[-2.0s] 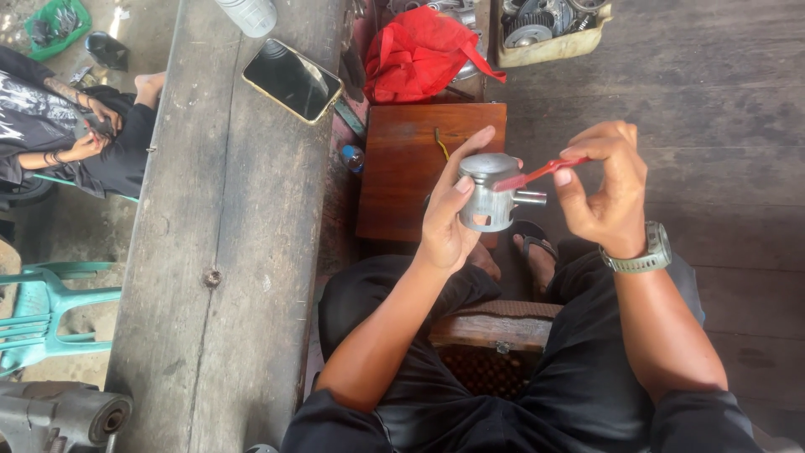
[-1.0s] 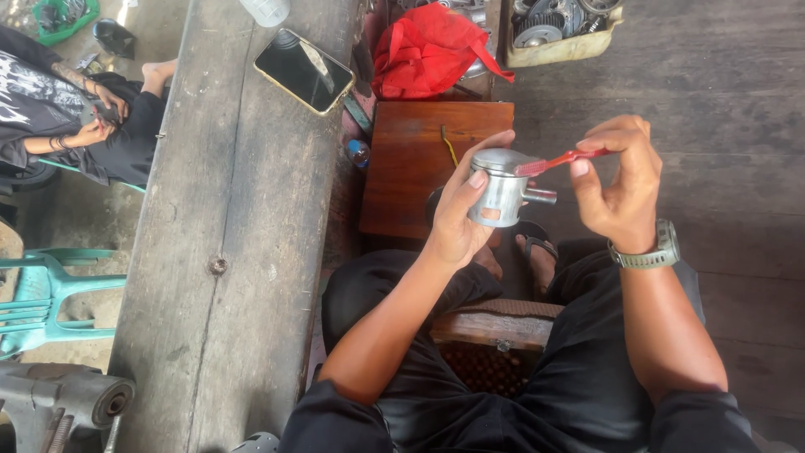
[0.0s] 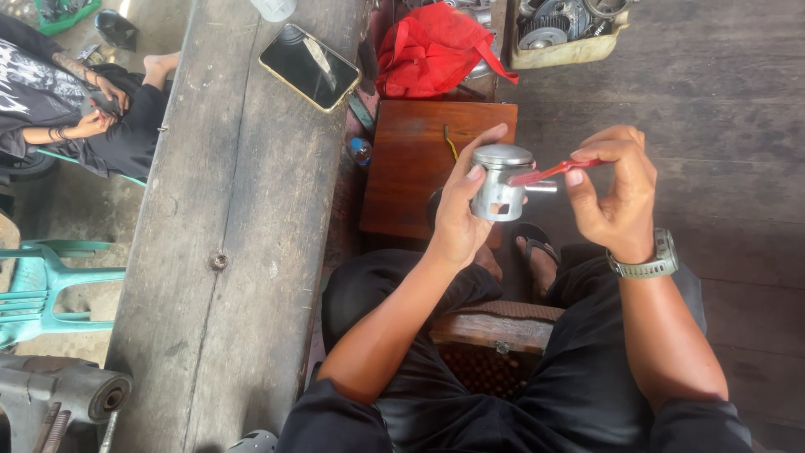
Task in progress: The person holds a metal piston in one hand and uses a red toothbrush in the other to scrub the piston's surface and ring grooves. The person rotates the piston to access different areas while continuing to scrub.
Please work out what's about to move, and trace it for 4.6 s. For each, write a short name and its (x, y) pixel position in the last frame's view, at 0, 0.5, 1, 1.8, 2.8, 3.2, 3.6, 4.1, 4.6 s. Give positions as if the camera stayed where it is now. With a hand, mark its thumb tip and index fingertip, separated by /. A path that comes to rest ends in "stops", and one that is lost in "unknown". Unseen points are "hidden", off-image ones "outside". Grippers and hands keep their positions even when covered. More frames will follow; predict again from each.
silver metal piston: (501, 182) (499, 179) (496, 177) (475, 175) (445, 172) (455, 174) (460, 176) (442, 171) (451, 171)
red toothbrush: (562, 167) (571, 155) (569, 158) (542, 157) (515, 148) (519, 151) (538, 147) (507, 140) (534, 138)
left hand: (483, 167)/(505, 130) (492, 174)/(491, 128) (485, 171)/(493, 122) (455, 163)/(476, 123) (425, 163)/(444, 125) (437, 162)/(455, 130) (443, 166)/(461, 128) (411, 158)/(442, 122) (423, 158)/(454, 123)
right hand: (575, 166)/(580, 160) (583, 156)/(587, 150) (575, 157)/(578, 151) (543, 159)/(548, 151) (516, 150)/(525, 142) (523, 154)/(531, 147) (542, 149)/(551, 144) (520, 138)/(524, 133) (545, 138)/(550, 136)

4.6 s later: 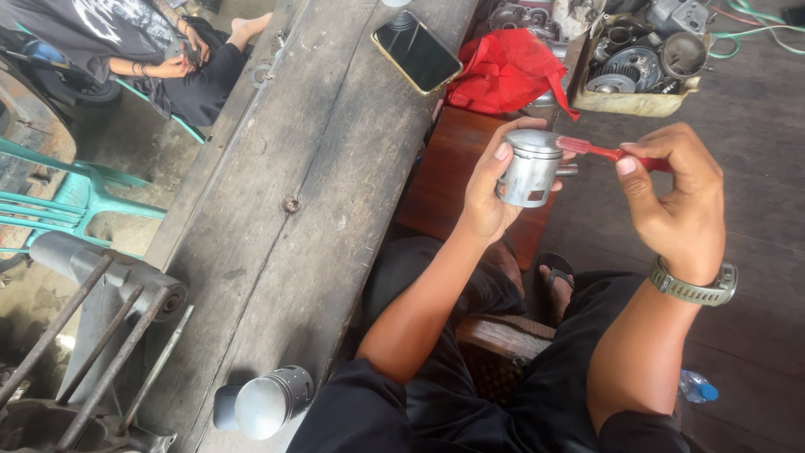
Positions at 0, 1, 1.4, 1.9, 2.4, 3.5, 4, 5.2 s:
red toothbrush: (614, 155) (616, 164) (613, 164) (611, 164) (614, 167) (622, 174) (634, 169) (630, 173)
left hand: (509, 149)/(543, 126) (521, 156)/(556, 128) (519, 155)/(554, 129) (517, 155)/(551, 128) (518, 157)/(555, 130) (524, 160)/(563, 133) stops
right hand: (624, 157)/(629, 157) (629, 165)/(636, 167) (626, 167)/(633, 168) (624, 167)/(630, 168) (626, 171)/(634, 174) (635, 176)/(645, 182) (646, 174)/(653, 174) (643, 175)/(649, 178)

